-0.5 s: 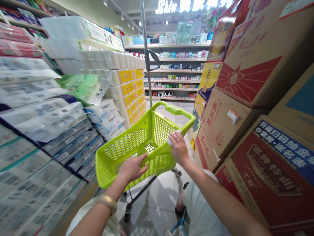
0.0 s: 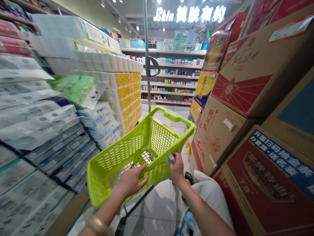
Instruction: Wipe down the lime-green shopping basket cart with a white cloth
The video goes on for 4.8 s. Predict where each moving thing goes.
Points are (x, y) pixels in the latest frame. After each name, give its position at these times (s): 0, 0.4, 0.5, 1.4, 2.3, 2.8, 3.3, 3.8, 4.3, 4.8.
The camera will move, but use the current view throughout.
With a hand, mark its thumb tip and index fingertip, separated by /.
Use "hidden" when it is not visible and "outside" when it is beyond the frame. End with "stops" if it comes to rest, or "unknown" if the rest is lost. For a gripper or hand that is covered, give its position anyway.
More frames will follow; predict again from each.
lime-green shopping basket cart: (137, 154) (137, 155) (138, 155) (138, 154) (133, 157) (132, 159) stops
white cloth: (171, 158) (173, 161) (168, 167) (184, 134) (181, 159) (177, 170) (186, 167) (178, 172) (181, 174) (185, 174)
left hand: (146, 177)/(148, 165) (146, 179)/(148, 168) (145, 179)/(147, 168) (140, 173)/(142, 163) (167, 164)/(167, 156) (166, 168)/(166, 164) (164, 170)/(165, 166) (164, 171)/(165, 168) (164, 171)/(165, 169) (162, 173)/(162, 174)
right hand: (172, 162)/(170, 156) (174, 164)/(171, 159) (170, 168)/(168, 163) (187, 136)/(181, 133) (180, 160)/(173, 157) (181, 166)/(173, 159) (187, 164)/(182, 156) (180, 169)/(174, 163) (183, 172)/(177, 166) (185, 169)/(179, 161)

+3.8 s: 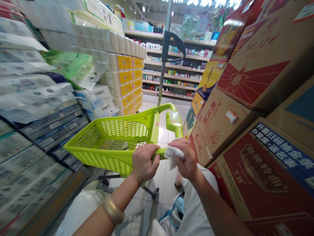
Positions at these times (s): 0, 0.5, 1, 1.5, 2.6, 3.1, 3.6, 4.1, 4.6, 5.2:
lime-green shopping basket cart: (126, 142) (126, 143) (127, 141) (135, 139) stops
white cloth: (173, 155) (175, 158) (180, 158) (184, 146) (172, 132) (176, 124) (173, 124) (169, 123) (169, 126) (176, 129)
left hand: (159, 155)/(160, 152) (159, 154)/(160, 153) (157, 156)/(157, 157) (152, 155)/(152, 160) (170, 153)/(165, 152) (170, 155)/(164, 154) (169, 156)/(163, 156) (168, 157)/(162, 158) (165, 160)/(157, 161) (164, 161)/(156, 162)
right hand: (176, 153)/(170, 147) (178, 157)/(173, 150) (180, 153)/(175, 145) (184, 147)/(180, 138) (173, 129)/(166, 124) (176, 123)/(172, 121) (173, 122)/(169, 122) (169, 122)/(168, 124) (168, 124)/(166, 125) (176, 127)/(170, 125)

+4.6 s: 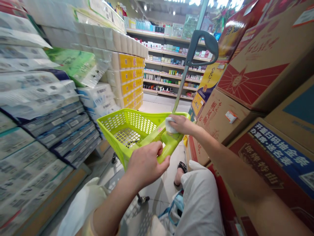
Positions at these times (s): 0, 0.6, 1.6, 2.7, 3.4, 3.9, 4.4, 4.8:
lime-green shopping basket cart: (139, 136) (139, 135) (140, 134) (139, 135) (144, 136) (136, 130) stops
white cloth: (170, 125) (178, 128) (171, 146) (173, 135) (177, 133) (166, 147) (168, 149) (178, 147)
left hand: (167, 157)/(160, 158) (166, 158)/(158, 159) (165, 162)/(160, 157) (166, 164)/(161, 159) (134, 159)/(135, 151) (156, 137)/(157, 132) (152, 136)/(147, 141) (153, 137)/(149, 141)
right hand: (170, 123)/(168, 124) (177, 126)/(172, 123) (170, 158)/(164, 149) (170, 133)/(164, 130) (177, 130)/(173, 129) (166, 145)/(160, 141) (167, 150)/(161, 143) (177, 152)/(173, 143)

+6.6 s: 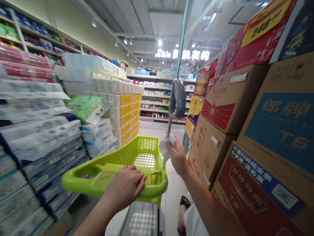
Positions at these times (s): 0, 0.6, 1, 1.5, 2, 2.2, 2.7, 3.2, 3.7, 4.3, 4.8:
lime-green shopping basket cart: (125, 167) (124, 177) (118, 188) (115, 189) (111, 199) (109, 203) outside outside outside outside outside
white cloth: (166, 146) (167, 146) (169, 133) (165, 156) (168, 137) (176, 131) (195, 119) (177, 105) (177, 112) (182, 118) (184, 79)
left hand: (146, 178)/(140, 189) (155, 164)/(158, 151) (171, 148)/(164, 129) (166, 175)/(163, 154) (172, 158)/(167, 132) (169, 149)/(158, 119) (184, 143)/(188, 110) (180, 146)/(186, 115) (175, 152)/(175, 111) (179, 161)/(181, 122) (177, 163)/(177, 119)
right hand: (167, 141)/(165, 136) (170, 145)/(169, 137) (168, 131)/(167, 124) (162, 154)/(160, 149) (162, 134)/(164, 126) (178, 124)/(174, 115) (191, 129)/(199, 90) (171, 80)/(160, 89) (170, 87)/(157, 86) (179, 121)/(157, 108) (190, 70)/(177, 69)

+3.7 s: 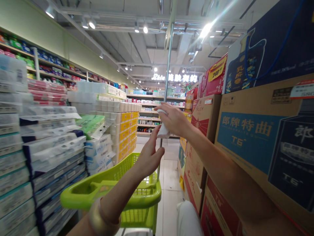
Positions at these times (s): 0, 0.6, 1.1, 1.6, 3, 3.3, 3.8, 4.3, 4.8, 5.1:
lime-green shopping basket cart: (121, 189) (122, 191) (122, 192) (122, 193) (126, 196) (132, 194) (136, 191) (144, 193) (147, 199) (145, 204)
white cloth: (163, 126) (163, 128) (168, 107) (168, 124) (152, 131) (158, 110) (165, 121) (157, 145) (158, 145) (157, 148)
left hand: (163, 148)/(163, 125) (164, 154)/(166, 131) (164, 155)/(163, 130) (163, 157)/(164, 130) (158, 125)/(150, 119) (161, 106)/(159, 105) (164, 118)/(159, 113) (165, 133)/(163, 132) (170, 138)/(161, 129) (162, 148)/(157, 140)
right hand: (158, 113)/(152, 113) (161, 130)/(152, 124) (169, 103)/(164, 101) (166, 115)/(165, 120) (167, 145)/(169, 125) (163, 150)/(166, 126) (168, 149)/(165, 139) (171, 149)/(169, 140) (173, 144)/(169, 141) (173, 144)/(169, 142)

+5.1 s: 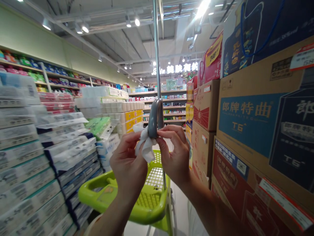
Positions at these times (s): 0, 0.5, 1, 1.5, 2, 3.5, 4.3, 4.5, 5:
lime-green shopping basket cart: (135, 193) (130, 193) (131, 184) (130, 183) (129, 186) (137, 179) (134, 180) stops
white cloth: (145, 142) (161, 153) (160, 136) (156, 167) (153, 156) (136, 190) (136, 192) (137, 191) (133, 195)
left hand: (151, 142)/(144, 135) (163, 155)/(158, 147) (157, 158)/(153, 147) (156, 191)/(155, 177) (151, 192)/(154, 189) (125, 191)/(123, 189) (128, 196)/(126, 198) (130, 195)/(128, 197) (129, 193)/(127, 197)
right hand: (160, 137)/(155, 136) (170, 149)/(162, 139) (162, 135)/(168, 124) (156, 163)/(157, 165) (150, 154)/(152, 156) (137, 193)/(134, 183) (134, 201)/(131, 203) (133, 203)/(130, 205) (134, 204)/(129, 187)

